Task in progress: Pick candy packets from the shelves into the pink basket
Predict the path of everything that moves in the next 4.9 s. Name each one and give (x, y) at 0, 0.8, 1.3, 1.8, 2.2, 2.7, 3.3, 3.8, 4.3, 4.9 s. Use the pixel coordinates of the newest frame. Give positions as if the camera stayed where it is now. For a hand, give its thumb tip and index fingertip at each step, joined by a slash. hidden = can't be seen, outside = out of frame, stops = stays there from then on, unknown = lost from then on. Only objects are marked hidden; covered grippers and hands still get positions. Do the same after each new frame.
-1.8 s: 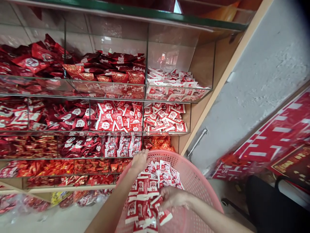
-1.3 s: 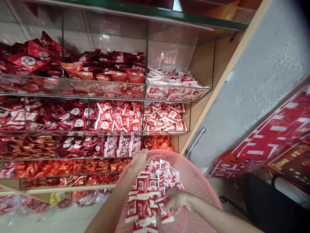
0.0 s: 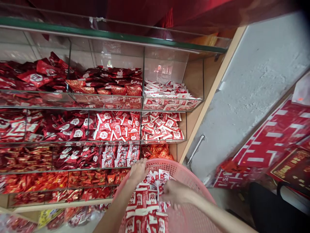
pink plastic basket: (166, 206) (164, 193) (162, 185) (163, 186) (163, 187) (163, 187) (162, 187) (163, 188) (163, 190) (165, 197)
right hand: (161, 200)/(169, 205) (163, 116)/(167, 116) (157, 110)/(159, 104) (155, 118)/(158, 115) (152, 123)/(153, 120) (150, 134)/(150, 127) (149, 140)/(148, 126) (161, 127)/(160, 118) (173, 120)/(170, 117) (178, 117)/(176, 118)

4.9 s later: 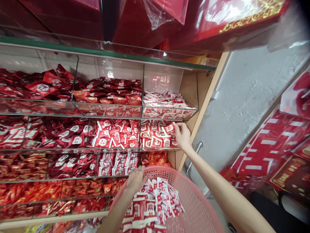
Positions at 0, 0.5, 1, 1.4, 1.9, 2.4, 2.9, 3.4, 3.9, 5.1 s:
pink plastic basket: (164, 208) (167, 224) (166, 225) (167, 227) (167, 226) (166, 216) (165, 211) (165, 209) (167, 222) (167, 226)
red and white candy packet: (170, 129) (164, 165) (160, 206) outside outside outside (157, 230) (156, 229) outside hidden
red and white candy packet: hidden hidden hidden hidden hidden hidden hidden (160, 130) (160, 161) (149, 232)
right hand: (175, 125)/(174, 126) (173, 160)/(170, 160) unknown

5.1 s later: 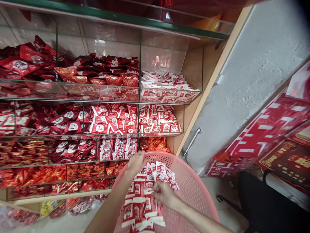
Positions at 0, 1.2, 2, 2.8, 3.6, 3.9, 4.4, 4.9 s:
pink plastic basket: (165, 199) (164, 191) (165, 199) (164, 198) (164, 191) (163, 188) (165, 193) (167, 201)
red and white candy packet: hidden (167, 126) (152, 172) (148, 190) (149, 188) (149, 189) (150, 189) hidden
red and white candy packet: hidden hidden hidden hidden hidden (152, 123) (156, 123) (140, 189)
right hand: (153, 195)/(154, 192) (170, 121)/(168, 123) (156, 163)/(156, 168) (151, 181)/(153, 180) (160, 135)/(157, 135) (152, 123)/(152, 122) (158, 121)/(158, 126) (142, 182)/(143, 186)

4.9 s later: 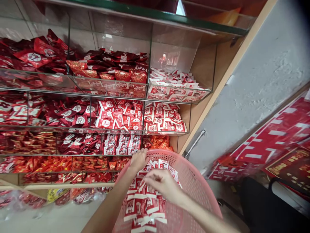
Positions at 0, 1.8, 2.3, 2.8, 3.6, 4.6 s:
pink plastic basket: (167, 199) (164, 187) (164, 184) (164, 186) hidden (167, 198)
red and white candy packet: (142, 185) (150, 186) (150, 186) (150, 185) hidden hidden
red and white candy packet: hidden hidden hidden (164, 122) (147, 173) (140, 201)
right hand: (145, 178)/(145, 183) (156, 150)/(151, 150) (164, 125)/(166, 132) (162, 122)/(163, 124) (155, 169)/(155, 173) (141, 186)/(146, 190)

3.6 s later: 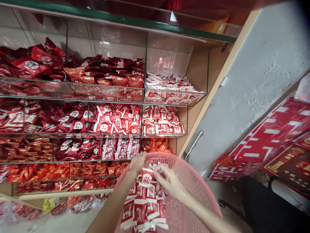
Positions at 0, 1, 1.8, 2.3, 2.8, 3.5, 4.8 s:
pink plastic basket: hidden (168, 202) (168, 202) (167, 196) (167, 194) (167, 204) (168, 203)
red and white candy packet: (147, 177) (140, 207) (137, 206) stops
red and white candy packet: hidden hidden hidden hidden (156, 126) (154, 177) (151, 199)
right hand: (154, 172)/(155, 177) (141, 191)/(146, 195) (139, 194)/(143, 194) (156, 150)/(153, 150) (157, 126)/(155, 128) (164, 173)/(165, 177) (157, 204)/(161, 203)

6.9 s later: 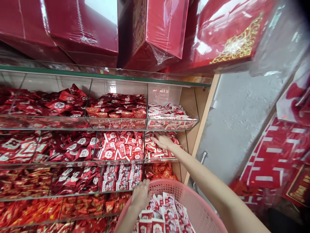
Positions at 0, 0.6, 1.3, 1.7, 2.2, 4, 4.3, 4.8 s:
pink plastic basket: (170, 214) (171, 214) (170, 216) (172, 222) outside outside stops
red and white candy packet: (158, 228) (158, 227) (157, 228) (158, 229) outside stops
right hand: (151, 138)/(153, 136) (152, 140)/(154, 138) (158, 150)/(158, 140) (159, 153)/(157, 142) (164, 166)/(162, 155) outside outside outside

